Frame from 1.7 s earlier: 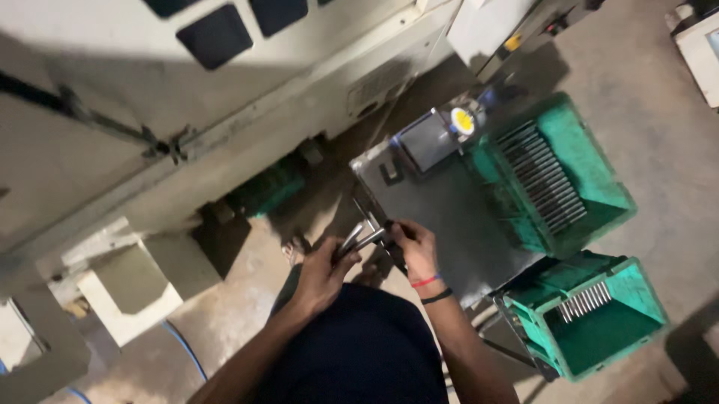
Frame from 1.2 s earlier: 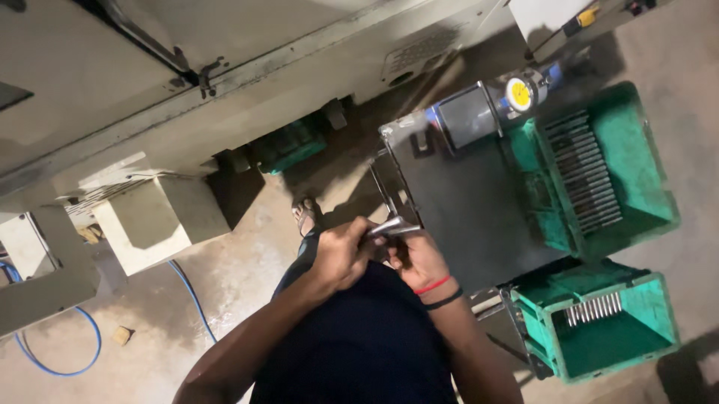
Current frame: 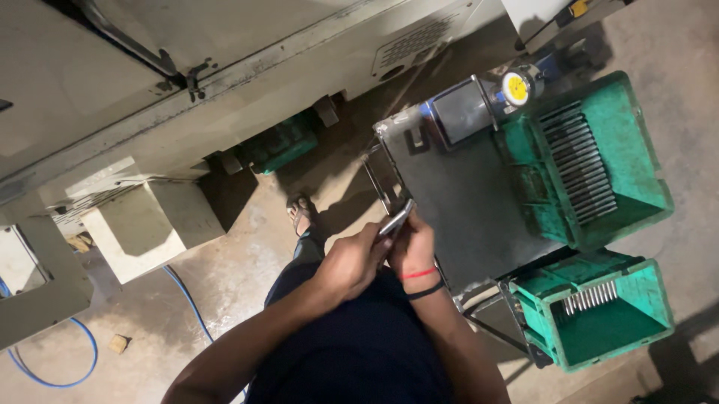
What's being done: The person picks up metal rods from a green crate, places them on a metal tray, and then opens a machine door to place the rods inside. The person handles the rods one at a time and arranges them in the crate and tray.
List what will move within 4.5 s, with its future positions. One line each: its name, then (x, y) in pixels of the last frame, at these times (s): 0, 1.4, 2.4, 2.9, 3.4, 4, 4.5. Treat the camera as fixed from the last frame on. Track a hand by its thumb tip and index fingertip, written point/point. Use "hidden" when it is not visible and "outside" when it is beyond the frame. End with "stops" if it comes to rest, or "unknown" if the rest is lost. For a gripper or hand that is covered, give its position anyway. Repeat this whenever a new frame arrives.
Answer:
metal rod: (393, 223) (391, 229) (317, 207) (299, 211) (301, 204) (364, 216) (373, 235)
metal rod: hidden (395, 263) hidden hidden hidden (381, 249) (387, 252)
black U-shaped gauge: hidden (399, 240) (454, 193) (464, 203) stops
silver snap gauge: (416, 140) (416, 140) (416, 140) (416, 136) (420, 158) (366, 210) (378, 224)
left hand: (387, 243)/(381, 231) (378, 221)/(372, 224) (337, 208)/(321, 224) (316, 214)/(304, 225) (307, 213)/(301, 205) (356, 228)/(353, 216) (358, 241)/(354, 240)
right hand: (411, 207)/(398, 207) (401, 212)/(385, 223) (471, 188)/(461, 198) (404, 144)/(429, 135) (406, 159)/(428, 157) (371, 213)/(362, 202) (364, 234)/(360, 220)

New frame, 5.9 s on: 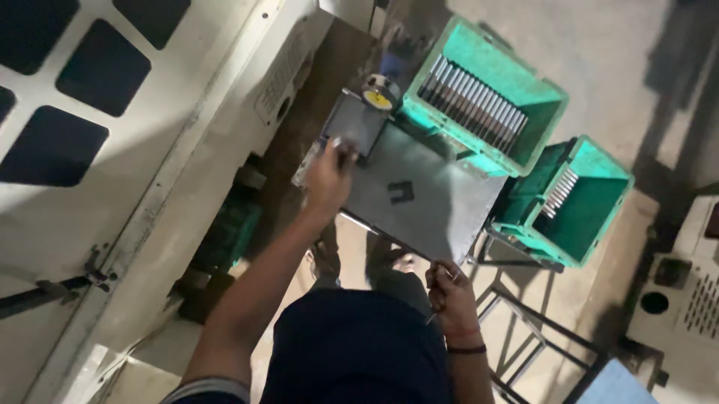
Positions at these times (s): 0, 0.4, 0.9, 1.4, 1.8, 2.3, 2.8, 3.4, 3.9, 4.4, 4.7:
metal rod: (337, 149) (362, 134) (364, 131) (362, 125) (363, 124) (362, 130) (361, 124) (364, 126) (367, 124) (436, 99) (418, 74)
metal rod: (442, 296) (463, 308) (469, 306) (467, 310) (466, 309) (465, 308) (466, 308) (467, 307) (468, 307) (482, 291) (504, 282)
silver snap gauge: (440, 277) (462, 292) (465, 293) (463, 298) (461, 297) (460, 296) (461, 297) (462, 296) (462, 296) hidden hidden
left hand: (353, 154)/(346, 143) (358, 147)/(361, 131) (363, 141)/(361, 128) (365, 125)/(360, 124) (367, 125)/(361, 121) (359, 142)/(358, 127) (365, 124)/(359, 120) (366, 128)/(361, 126) (369, 126)/(362, 123) (436, 113)/(430, 97) (418, 74)/(416, 76)
right hand: (439, 267)/(434, 261) (467, 284)/(460, 277) (471, 281)/(464, 273) (468, 286)/(462, 278) (465, 284)/(459, 277) (465, 283)/(458, 276) (466, 286)/(458, 277) (467, 283)/(460, 276) (467, 283)/(460, 276) (478, 269)/(472, 262) (500, 261)/(495, 256)

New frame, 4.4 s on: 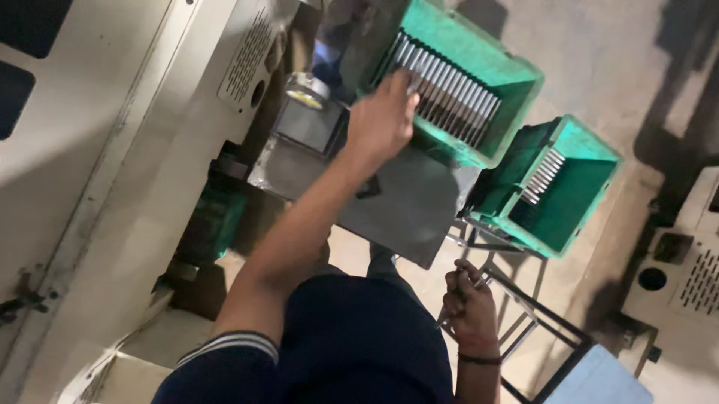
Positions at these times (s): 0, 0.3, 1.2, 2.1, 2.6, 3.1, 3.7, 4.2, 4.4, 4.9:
metal rod: (410, 88) (393, 53) hidden hidden hidden hidden hidden hidden hidden hidden
metal rod: (467, 296) (492, 284) (457, 232) (380, 276) (374, 279) (375, 279) (363, 274) (289, 257) (283, 253) (294, 230)
black U-shaped gauge: (368, 187) (368, 187) (368, 187) (368, 187) (368, 187) (368, 187) (368, 187) (368, 187) (360, 198) (381, 198)
silver snap gauge: hidden hidden (471, 210) (345, 292) (339, 295) (340, 295) (320, 293) (316, 214) (281, 182) (281, 182)
left hand: (411, 104)/(402, 85) (393, 53)/(391, 55) (437, 247)/(434, 225) (358, 290)/(364, 268) (349, 293)/(355, 275) (350, 290)/(355, 275) (367, 293)/(352, 275) (311, 257)/(291, 270) (298, 264)/(291, 265) (298, 239)/(298, 233)
right hand: (464, 272)/(457, 264) (488, 262)/(482, 255) (469, 222)/(467, 209) (385, 270)/(380, 249) (381, 270)/(377, 253) (384, 267)/(377, 252) (374, 270)/(364, 258) (339, 199)/(337, 184) (364, 200)/(370, 177) (391, 208)/(393, 182)

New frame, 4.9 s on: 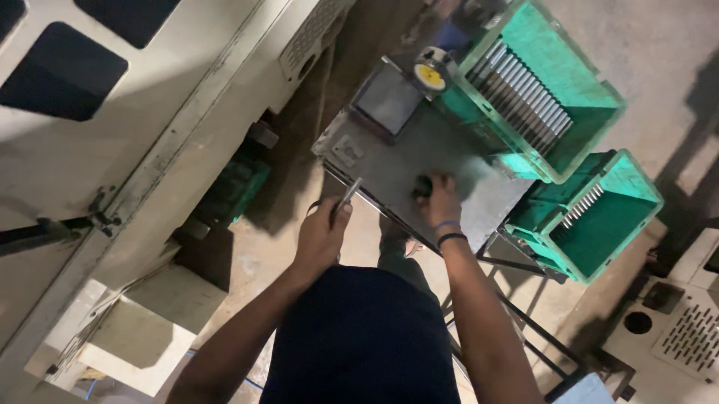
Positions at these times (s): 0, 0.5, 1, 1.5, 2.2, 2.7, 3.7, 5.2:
metal rod: (345, 199) (393, 222) (403, 237) (361, 178) (389, 104) (393, 90) (401, 93) (403, 86)
black U-shaped gauge: (422, 186) (407, 232) (407, 242) (434, 228) (429, 240) (433, 239) (425, 238) (423, 241)
left hand: (349, 207)/(346, 203) (386, 231)/(388, 220) (394, 238)/(392, 235) (377, 189)/(379, 178) (388, 109)/(390, 97) (398, 89)/(396, 84) (399, 100)/(398, 92) (405, 92)/(397, 89)
right hand: (424, 200)/(430, 175) (412, 222)/(401, 215) (407, 237)/(396, 226) (440, 225)/(438, 221) (430, 239)/(425, 233) (432, 243)/(429, 236) (426, 241)/(422, 234) (424, 243)/(422, 236)

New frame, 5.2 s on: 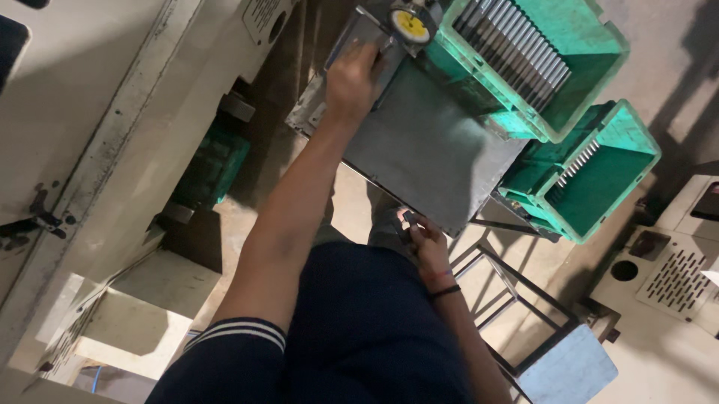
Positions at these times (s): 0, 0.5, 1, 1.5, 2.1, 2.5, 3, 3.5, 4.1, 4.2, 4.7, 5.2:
metal rod: (382, 52) (382, 48) (295, 163) (332, 196) (513, 26) (491, 19) hidden hidden hidden hidden hidden hidden
black U-shaped gauge: (410, 224) (411, 225) (380, 164) (351, 150) stops
bunch of metal rods: hidden hidden hidden hidden hidden hidden hidden (534, 186) (506, 197) (506, 198) (511, 202) (507, 195)
left hand: (384, 59)/(375, 56) (386, 53)/(379, 45) (313, 168)/(299, 156) (348, 204)/(332, 184) (370, 205)/(362, 191) (326, 227)/(316, 214) (345, 199)/(342, 191) (432, 225)/(428, 212) (485, 232)/(479, 223) (486, 234)/(480, 224) (503, 227)/(499, 217) (485, 231)/(478, 220)
right hand: (411, 224)/(409, 216) (415, 228)/(413, 218) (389, 171)/(390, 162) (348, 188)/(347, 166) (514, 16)/outside (473, 17)/outside (558, 95)/(578, 77) (534, 201)/(550, 183) (511, 190)/(515, 198) (513, 190)/(518, 200) (520, 199)/(533, 207) (499, 201)/(497, 189)

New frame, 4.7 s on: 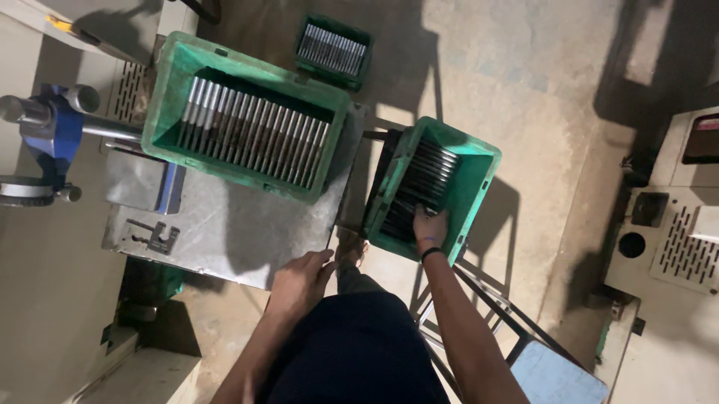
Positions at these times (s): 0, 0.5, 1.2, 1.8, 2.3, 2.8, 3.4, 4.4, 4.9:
bunch of metal rods: (413, 209) (404, 203) (404, 207) (419, 221) (261, 233) (219, 184) (194, 181) (144, 187) (154, 182)
left hand: (333, 266)/(329, 254) (314, 274)/(308, 262) (270, 281)/(264, 268) (306, 274)/(310, 262) (214, 228)/(243, 231) (189, 185)/(198, 185) (188, 204)/(168, 181) (204, 223)/(184, 192) (203, 280)/(178, 262)
right hand: (419, 204)/(440, 208) (392, 213)/(396, 198) (397, 226)/(402, 221) (407, 227)/(411, 210) (253, 245)/(257, 230) (237, 182)/(235, 180) (243, 179)/(242, 175) (367, 190)/(368, 181) (411, 146)/(436, 145)

